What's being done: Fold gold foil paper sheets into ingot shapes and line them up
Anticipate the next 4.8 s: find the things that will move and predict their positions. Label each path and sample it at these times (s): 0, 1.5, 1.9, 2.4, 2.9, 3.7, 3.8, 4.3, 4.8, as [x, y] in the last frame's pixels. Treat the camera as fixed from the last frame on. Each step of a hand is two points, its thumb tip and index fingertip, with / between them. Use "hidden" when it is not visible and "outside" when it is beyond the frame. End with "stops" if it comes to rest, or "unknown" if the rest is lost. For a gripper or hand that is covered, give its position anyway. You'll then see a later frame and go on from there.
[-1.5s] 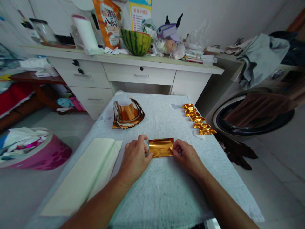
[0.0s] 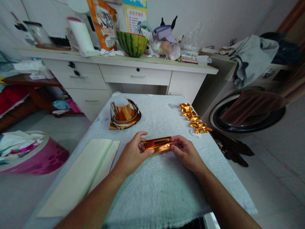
gold foil paper sheet with pale backing: [158, 146] [159, 155] [151, 143] [154, 136] [161, 141] [157, 149] [157, 149] [156, 146] [156, 144]
left hand: [153, 150]/[148, 135] [159, 159]/[163, 150] [154, 146]/[153, 135] [152, 138]/[148, 130] [151, 138]/[148, 133] unknown
right hand: [170, 146]/[170, 143] [167, 149]/[169, 151] [170, 145]/[174, 131] [163, 166]/[155, 154] [167, 152]/[166, 150] [170, 150]/[165, 149] [169, 150]/[164, 148] [167, 157]/[163, 154] [167, 151]/[165, 154]

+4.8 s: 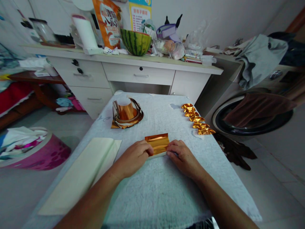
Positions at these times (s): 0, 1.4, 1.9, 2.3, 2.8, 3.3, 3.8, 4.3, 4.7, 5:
gold foil paper sheet with pale backing: [158, 145] [158, 145] [158, 145] [159, 147] [160, 147] [158, 142] [161, 138] [166, 138] [160, 143] [157, 141]
left hand: [147, 153]/[153, 157] [150, 151]/[149, 154] [151, 150]/[150, 154] [151, 150]/[152, 152] [150, 154]/[151, 154] [161, 152]/[164, 148] [157, 144]/[155, 152] [157, 143]/[159, 144] [152, 141]/[152, 141] [150, 140]/[150, 140]
right hand: [169, 152]/[167, 155] [170, 150]/[168, 145] [170, 149]/[167, 146] [170, 148]/[170, 150] [172, 149]/[172, 148] [171, 149]/[170, 148] [168, 154]/[164, 150] [172, 145]/[170, 138] [172, 149]/[174, 136] [177, 154]/[175, 137]

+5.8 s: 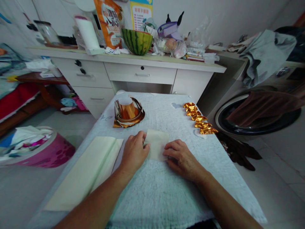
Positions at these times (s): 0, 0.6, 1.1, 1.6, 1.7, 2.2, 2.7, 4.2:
left hand: [147, 144]/[147, 139] [154, 156]/[154, 151] [151, 151]/[151, 154] [150, 149]/[150, 153] [150, 149]/[150, 153] [148, 150]/[148, 151] [146, 147]/[143, 151] [145, 145]/[143, 151]
right hand: [170, 160]/[162, 157] [169, 154]/[164, 155] [169, 153]/[166, 154] [168, 151]/[166, 154] [168, 150]/[166, 153] stops

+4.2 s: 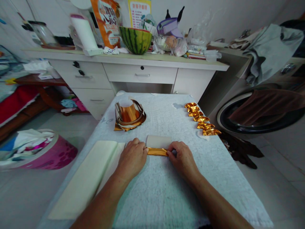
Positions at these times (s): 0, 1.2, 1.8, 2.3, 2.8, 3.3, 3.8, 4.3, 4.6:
left hand: [147, 148]/[145, 154] [147, 149]/[146, 147] [150, 154]/[153, 154] [148, 161]/[155, 151] [145, 162]/[152, 151] [145, 163]/[152, 154] [148, 167]/[151, 155] [146, 167]/[149, 157] [146, 167]/[149, 158]
right hand: [170, 152]/[169, 154] [171, 151]/[170, 148] [168, 152]/[165, 155] [160, 164]/[157, 150] [158, 168]/[159, 151] [159, 176]/[159, 154] [160, 176]/[162, 156] [174, 173]/[169, 157] [177, 164]/[174, 159]

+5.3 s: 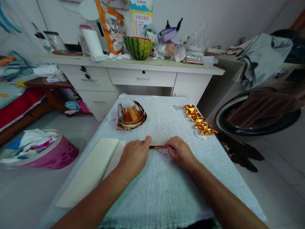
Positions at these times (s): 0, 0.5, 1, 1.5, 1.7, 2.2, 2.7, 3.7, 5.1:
left hand: [147, 150]/[149, 145] [154, 141]/[156, 142] [152, 142]/[160, 141] [153, 153]/[161, 152] [158, 156]/[161, 153] [160, 154]/[161, 155] stops
right hand: [169, 147]/[164, 148] [173, 144]/[170, 146] [164, 153]/[162, 155] [168, 156]/[163, 157] [167, 156]/[165, 157] [168, 154]/[167, 156] [168, 151]/[169, 155] [168, 154]/[166, 156] [168, 151]/[168, 156]

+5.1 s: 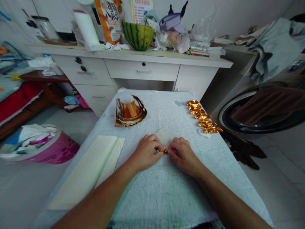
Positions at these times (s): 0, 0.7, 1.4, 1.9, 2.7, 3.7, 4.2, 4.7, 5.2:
left hand: [161, 152]/[162, 154] [160, 151]/[164, 151] [159, 152]/[167, 151] [160, 153]/[157, 155] [159, 156]/[162, 147] [167, 164]/[164, 149] [163, 156]/[167, 152] [164, 155]/[167, 152] [160, 151]/[163, 151]
right hand: [169, 150]/[169, 155] [172, 147]/[169, 150] [169, 147]/[169, 149] [169, 152]/[170, 152] [174, 143]/[171, 138] [178, 150]/[168, 144] [177, 144]/[173, 140] [183, 145]/[174, 143] [184, 143]/[176, 136]

